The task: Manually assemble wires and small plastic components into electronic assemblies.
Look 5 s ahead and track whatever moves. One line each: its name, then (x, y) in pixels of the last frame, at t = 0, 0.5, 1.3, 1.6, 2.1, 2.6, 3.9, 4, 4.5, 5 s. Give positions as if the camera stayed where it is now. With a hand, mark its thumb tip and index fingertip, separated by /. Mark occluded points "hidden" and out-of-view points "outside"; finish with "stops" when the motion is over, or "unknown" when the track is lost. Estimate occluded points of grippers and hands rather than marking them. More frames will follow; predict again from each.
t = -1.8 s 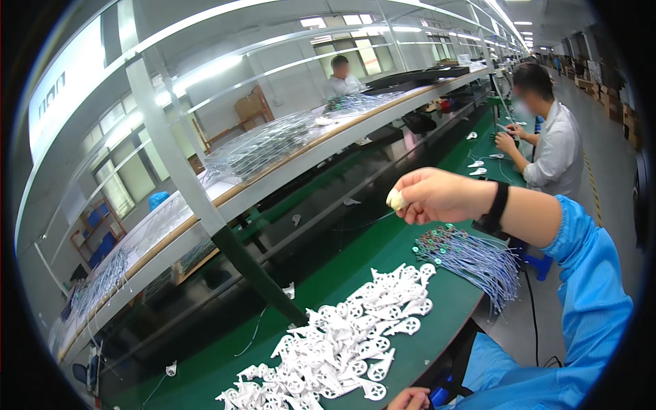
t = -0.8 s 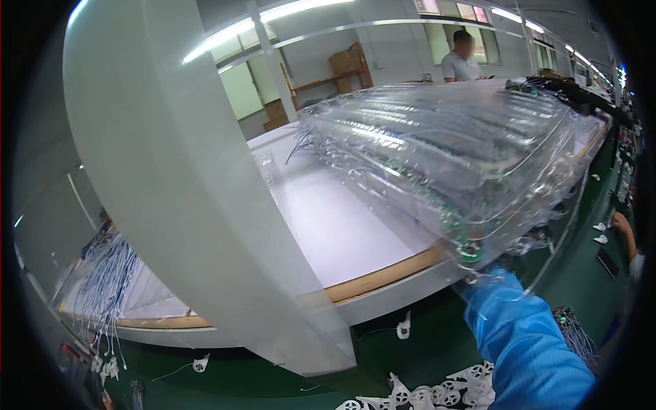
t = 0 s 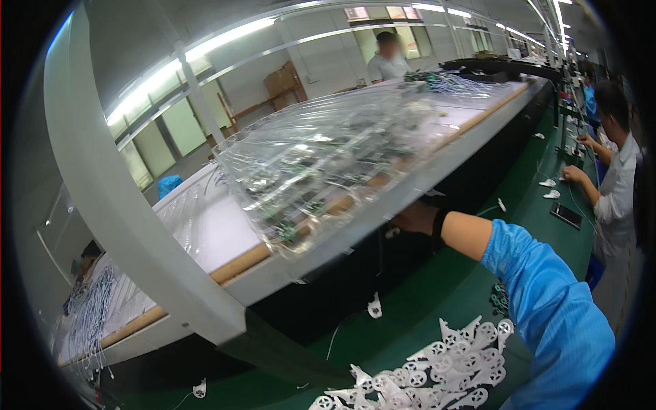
white plastic wheel-shaped housing: hidden (490, 324) (490, 324) (490, 324) (491, 323) (518, 364) (502, 399) (492, 406) outside hidden
blue-white wire with round green circuit board: hidden hidden hidden hidden hidden (560, 289) hidden hidden (575, 378) hidden
left hand: outside outside outside (501, 359)/(496, 357) (493, 332)/(486, 329) (521, 372)/(513, 364) (508, 405)/(505, 398) (501, 409)/(497, 402) outside unknown
right hand: (380, 205)/(379, 203) (547, 255)/(539, 257) (546, 285)/(545, 284) (559, 277)/(558, 277) (556, 283)/(555, 279) (555, 275)/(553, 276) unknown

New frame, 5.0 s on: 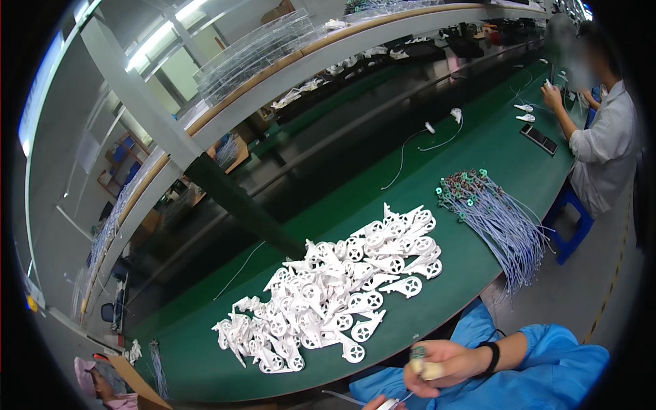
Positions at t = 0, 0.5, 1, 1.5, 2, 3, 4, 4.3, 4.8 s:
white plastic wheel-shaped housing: (388, 405) (384, 372) (402, 338) (400, 335) (390, 333) (396, 330) (400, 332) (400, 325) (374, 308)
blue-white wire with round green circuit board: (404, 398) (397, 359) (415, 345) (410, 341) hidden hidden hidden hidden (392, 342)
left hand: outside/(380, 397) (390, 377)/(395, 373) (402, 349)/(404, 331) (404, 348)/(408, 331) (399, 345)/(396, 330) (415, 339)/(406, 327) (401, 341)/(412, 348) (405, 338)/(409, 338) (351, 352)/(380, 345)
right hand: (427, 370)/(416, 370) (412, 346)/(397, 338) (422, 346)/(420, 333) (419, 341)/(414, 330) (409, 342)/(403, 332) (415, 338)/(410, 333) (418, 342)/(409, 336) (415, 331)/(410, 327) (370, 314)/(359, 295)

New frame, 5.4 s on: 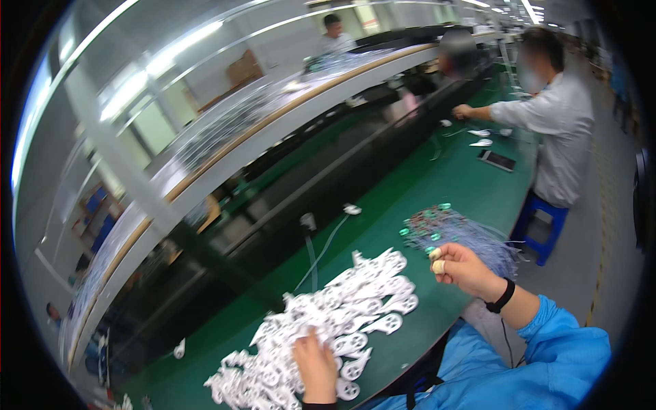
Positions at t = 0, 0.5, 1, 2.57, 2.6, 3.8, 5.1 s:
white plastic wheel-shaped housing: hidden (292, 324) (380, 378) (369, 369) (370, 369) outside (392, 395)
blue-white wire with round green circuit board: hidden hidden hidden (484, 302) (481, 304) (378, 400) (397, 380)
left hand: (326, 348)/(313, 331) (294, 321)/(290, 329) (375, 376)/(382, 376) (378, 371)/(373, 364) (377, 372)/(372, 365) outside/(383, 409) (397, 397)/(402, 393)
right hand: (435, 266)/(433, 258) (462, 266)/(462, 266) (436, 252)/(434, 252) (530, 253)/(520, 242) (527, 255)/(518, 244) (378, 395)/(364, 389) (411, 374)/(389, 365)

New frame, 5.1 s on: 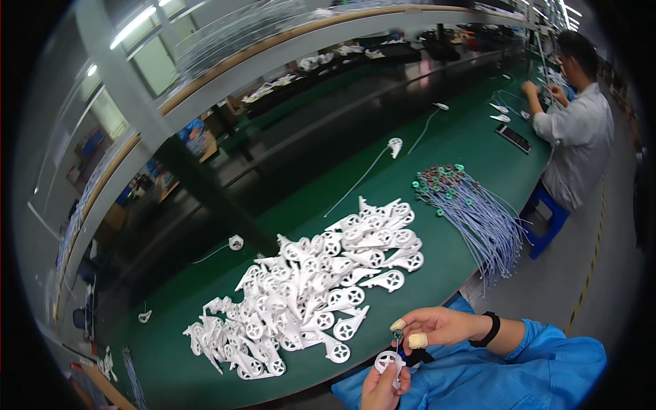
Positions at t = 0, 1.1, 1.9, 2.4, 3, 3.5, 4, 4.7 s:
white plastic wheel-shaped housing: (388, 363) (408, 335) (399, 330) (401, 333) (386, 326) (329, 195) (419, 135) (419, 135)
blue-white wire with round green circuit board: (397, 346) hidden hidden hidden hidden (329, 224) (395, 166) (395, 166)
left hand: (393, 366)/(399, 362) (416, 345)/(402, 328) (390, 343)/(400, 333) (379, 340)/(404, 345) (379, 335)/(398, 338) (299, 374)/(303, 352) (337, 340)/(340, 335) (378, 275)/(368, 261)
right hand: (414, 341)/(391, 328) (419, 337)/(412, 331) (409, 339)/(401, 329) (417, 337)/(404, 328) (399, 334)/(388, 324) (346, 192)/(346, 183) (422, 196)/(418, 193) (479, 233)/(479, 234)

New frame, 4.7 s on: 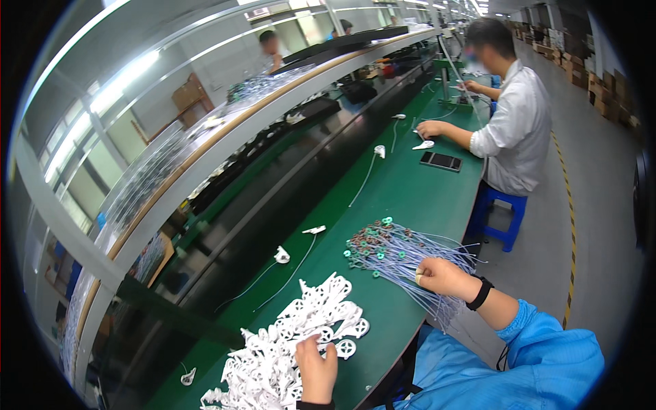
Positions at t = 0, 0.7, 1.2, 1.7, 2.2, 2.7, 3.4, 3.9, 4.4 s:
white plastic wheel-shaped housing: hidden (351, 321) (359, 377) (372, 377) (370, 381) (414, 357) (386, 351) (424, 314) (391, 338)
blue-white wire with round green circuit board: hidden hidden (429, 274) (434, 236) (435, 279) (444, 284) (488, 263) (489, 269) (455, 286)
left hand: (331, 347)/(318, 337) (363, 323)/(356, 324) (360, 381)/(360, 380) (377, 380)/(370, 373) (375, 382)/(375, 379) (432, 356)/(427, 353) (390, 346)/(386, 343) (429, 313)/(426, 309) (410, 336)/(414, 336)
right hand: (420, 279)/(422, 278) (397, 290)/(401, 282) (399, 264)/(400, 263) (448, 182)/(440, 182) (448, 218)/(435, 221) (451, 240)/(445, 242) (509, 214)/(508, 217) (509, 223)/(507, 225) (492, 245)/(490, 245)

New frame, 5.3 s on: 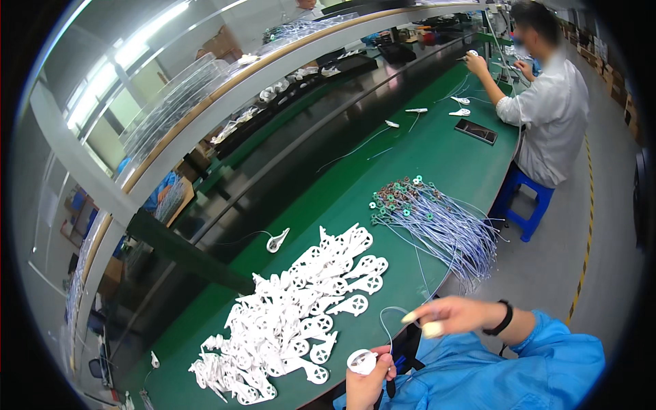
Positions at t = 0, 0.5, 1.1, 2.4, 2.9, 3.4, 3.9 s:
white plastic wheel-shaped housing: (362, 362) (359, 354) (361, 356) (356, 394) (367, 367) (367, 356) (369, 351)
blue-white wire with round green circuit board: (387, 311) (382, 299) (363, 326) (369, 365) (374, 362) (370, 352) hidden
left hand: (388, 355)/(388, 349) (379, 354)/(380, 349) (381, 368)/(366, 345) (359, 395)/(376, 401) (352, 372)/(359, 355) (362, 362)/(364, 343) (368, 359)/(369, 341)
right hand: (425, 330)/(406, 324) (394, 335)/(386, 335) (383, 351)/(374, 348) (385, 341)/(370, 326) (387, 367)/(379, 355) (383, 360)/(373, 352) (386, 355)/(375, 354)

